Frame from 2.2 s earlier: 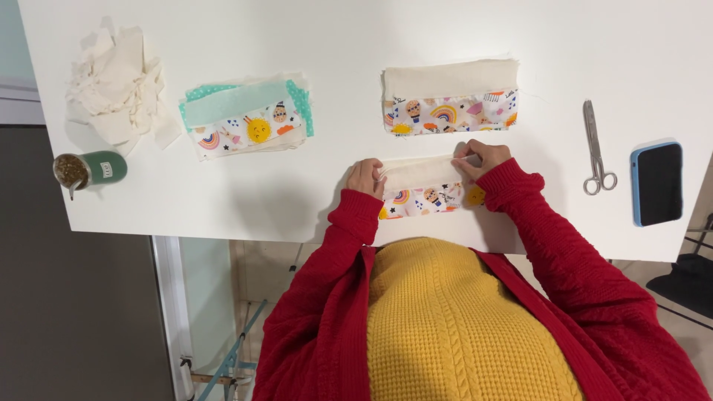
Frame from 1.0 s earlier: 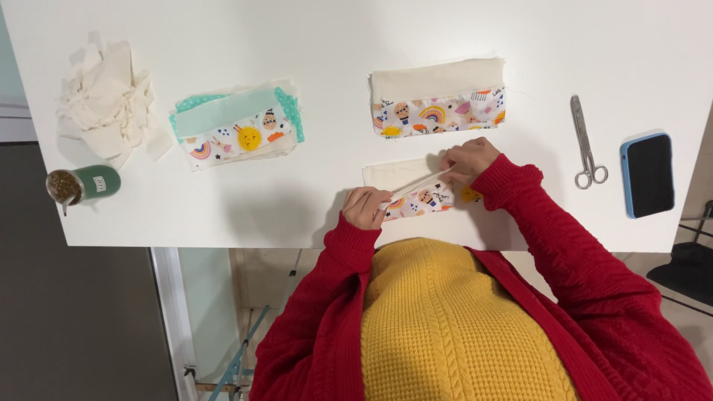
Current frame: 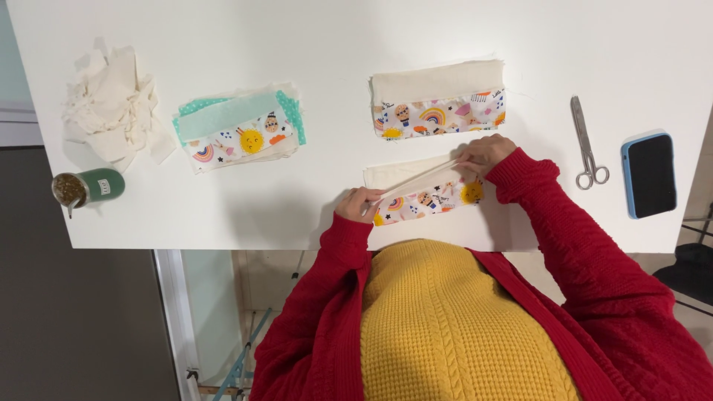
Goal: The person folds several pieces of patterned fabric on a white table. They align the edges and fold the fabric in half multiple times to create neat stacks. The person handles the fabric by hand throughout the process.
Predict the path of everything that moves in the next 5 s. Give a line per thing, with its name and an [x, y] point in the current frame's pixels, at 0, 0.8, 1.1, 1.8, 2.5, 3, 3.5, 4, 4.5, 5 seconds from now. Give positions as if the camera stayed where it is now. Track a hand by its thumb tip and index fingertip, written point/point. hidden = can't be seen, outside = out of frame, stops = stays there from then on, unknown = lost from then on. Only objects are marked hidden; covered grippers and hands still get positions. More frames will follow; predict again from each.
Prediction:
cream and cartoon-print fabric piece: [428, 192] [445, 102] [440, 99] [437, 96] [442, 94] stops
cream and cartoon-print fabric piece: [390, 176] [390, 176] [390, 176] [390, 176] [417, 190] [419, 190] [419, 191] [428, 199] [426, 196] [428, 190]
left hand: [375, 202]/[373, 199] [393, 86]/[382, 82] [390, 84]/[379, 76] [424, 105]/[427, 69] [386, 182]/[381, 174] [388, 182]/[383, 173] [387, 180]/[387, 177] [386, 186]/[382, 185] [381, 177]/[375, 176] [378, 171]/[367, 168]
right hand: [457, 164]/[460, 160] [496, 71]/[496, 70] [487, 72]/[487, 65] [444, 96]/[455, 55] [426, 171]/[424, 167] [425, 170]/[420, 161] [429, 174]/[423, 162] [470, 188]/[469, 181] [459, 187]/[465, 172] [462, 170]/[469, 162]

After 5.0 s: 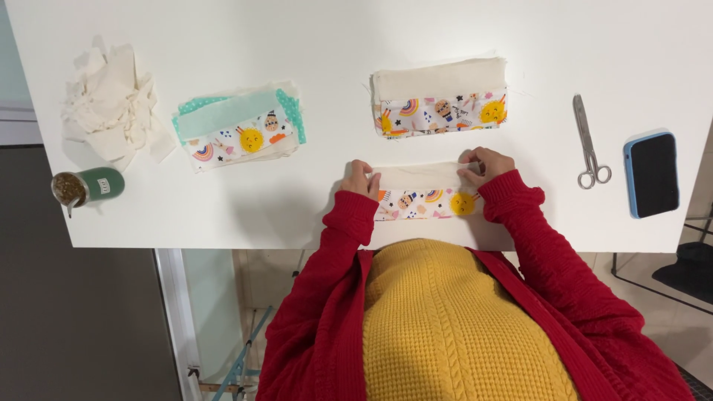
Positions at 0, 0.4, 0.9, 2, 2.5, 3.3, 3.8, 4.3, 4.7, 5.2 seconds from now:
cream and cartoon-print fabric piece: [427, 192] [428, 190] [429, 191] [458, 194] [477, 190] [444, 155] [438, 88] [445, 83] stops
left hand: [376, 172]/[366, 169] [387, 175]/[380, 170] [385, 183]/[385, 183] unknown
right hand: [461, 171]/[468, 163] [460, 171]/[466, 162] [460, 174]/[468, 162] [489, 193]/[484, 185] [509, 185]/[504, 175] [515, 137]/[513, 144] [495, 52]/[501, 59] [437, 76]/[435, 46] [466, 74]/[471, 39] [463, 170]/[471, 152]

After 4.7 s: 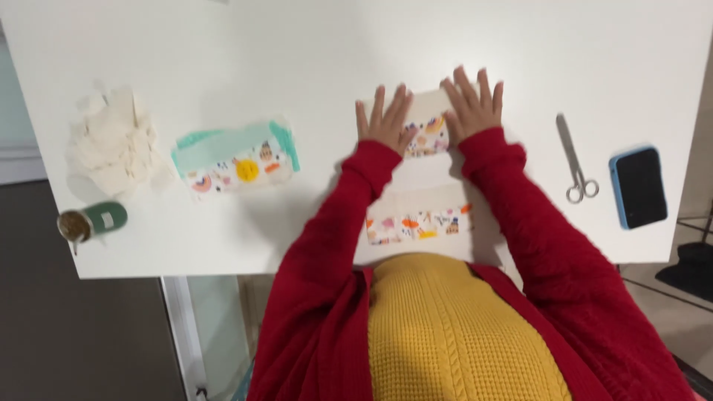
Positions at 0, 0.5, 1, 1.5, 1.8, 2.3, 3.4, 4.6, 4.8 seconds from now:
cream and cartoon-print fabric piece: [418, 216] [414, 222] [415, 213] [427, 210] [428, 185] [426, 125] [387, 118] stops
cream and cartoon-print fabric piece: [233, 160] [233, 160] [233, 160] [233, 160] [233, 160] [233, 160] [235, 163] [395, 228] [392, 228]
stack of teal and cream fabric: [238, 162] [238, 162] [238, 162] [238, 162] [238, 162] [238, 162] [240, 164] [401, 219] [401, 219]
left hand: [410, 130]/[406, 94] [379, 212]/[373, 201] [373, 203]/[363, 190] [384, 189]/[377, 191] [372, 165]/[368, 174] [368, 108]/[362, 116] [269, 157]/[247, 130] [365, 218]/[357, 213] [360, 220]/[355, 219]
right hand: [449, 112]/[452, 80] [453, 200]/[460, 183] [461, 197]/[466, 193] [474, 188]/[473, 192] [486, 154]/[488, 161] [481, 94]/[491, 93] [398, 117]/[397, 87] [393, 213]/[381, 201] [385, 215]/[370, 200]

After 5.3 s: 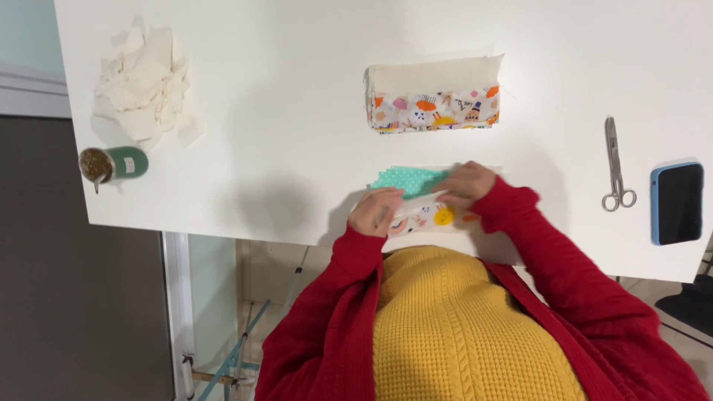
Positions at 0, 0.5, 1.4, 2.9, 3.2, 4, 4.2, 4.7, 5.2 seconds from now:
cream and cartoon-print fabric piece: [426, 214] [436, 90] [429, 89] [432, 88] [432, 88] [432, 88] hidden hidden hidden
stack of teal and cream fabric: [429, 189] [429, 189] [429, 189] [453, 204] [448, 209] stops
cream and teal dotted fabric piece: hidden hidden hidden [456, 198] [454, 202] [444, 149] [438, 100] [439, 91] [435, 94]
left hand: [396, 206]/[398, 199] [380, 63]/[377, 66] [428, 103]/[430, 68] [409, 193]/[395, 181] [407, 192]/[398, 181] [384, 127]/[375, 122] [383, 85]/[373, 82] [432, 113]/[438, 76] [424, 181]/[422, 172]
right hand: [442, 200]/[435, 188] [488, 64]/[499, 71] [429, 96]/[429, 62] [441, 216]/[429, 192] [437, 217]/[423, 193] [501, 139]/[503, 137] [490, 83]/[494, 82] [445, 103]/[446, 67] [463, 169]/[463, 157]

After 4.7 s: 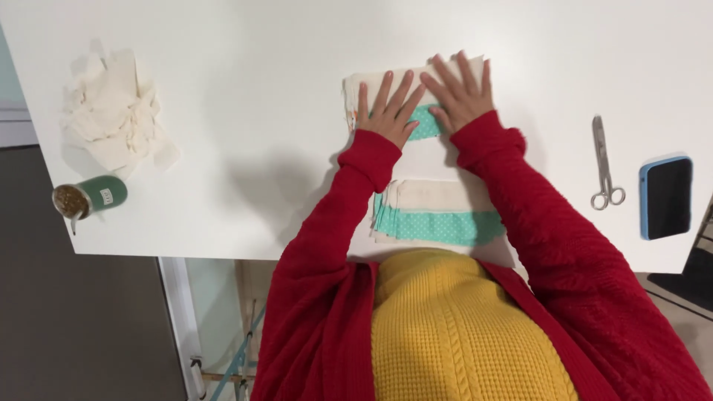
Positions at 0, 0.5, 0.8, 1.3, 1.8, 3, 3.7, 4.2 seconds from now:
cream and teal dotted fabric piece: [446, 213] [439, 215] [442, 213] [445, 212] [447, 213] [418, 106] stops
left hand: [416, 125]/[419, 88] [412, 196]/[410, 188] [415, 205]/[413, 198] [412, 190]/[404, 186] [417, 196]/[406, 187] [361, 88]/[357, 86] [401, 106]/[409, 75] [404, 203]/[403, 191]
right hand: [428, 113]/[427, 77] [452, 180]/[450, 170] [437, 201]/[435, 189] [482, 201]/[489, 191] [480, 198]/[489, 188] [463, 83]/[477, 70] [434, 105]/[441, 62] [425, 196]/[422, 186]

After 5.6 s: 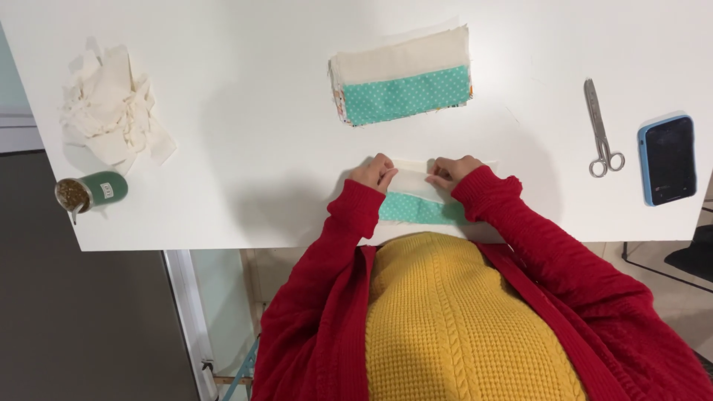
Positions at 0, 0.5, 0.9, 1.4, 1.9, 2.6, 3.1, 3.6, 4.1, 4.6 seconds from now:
cream and teal dotted fabric piece: [426, 196] [431, 195] [432, 194] [432, 195] [429, 202] [395, 75] stops
left hand: [394, 171]/[386, 168] [397, 171]/[388, 162] [399, 173]/[394, 171] [400, 181]/[400, 173] [400, 193]/[400, 189] [339, 57]/[333, 51] [339, 67]/[322, 54] [382, 91]/[375, 53] [368, 152]/[371, 149] [387, 173]/[385, 166]
right hand: [429, 179]/[438, 173] [429, 173]/[438, 167] [431, 173]/[441, 166] [432, 175]/[440, 163] [444, 189]/[440, 181] [449, 45]/[454, 44] [445, 39]/[456, 22] [424, 72]/[428, 35] [476, 138]/[493, 100] [437, 195]/[433, 189]

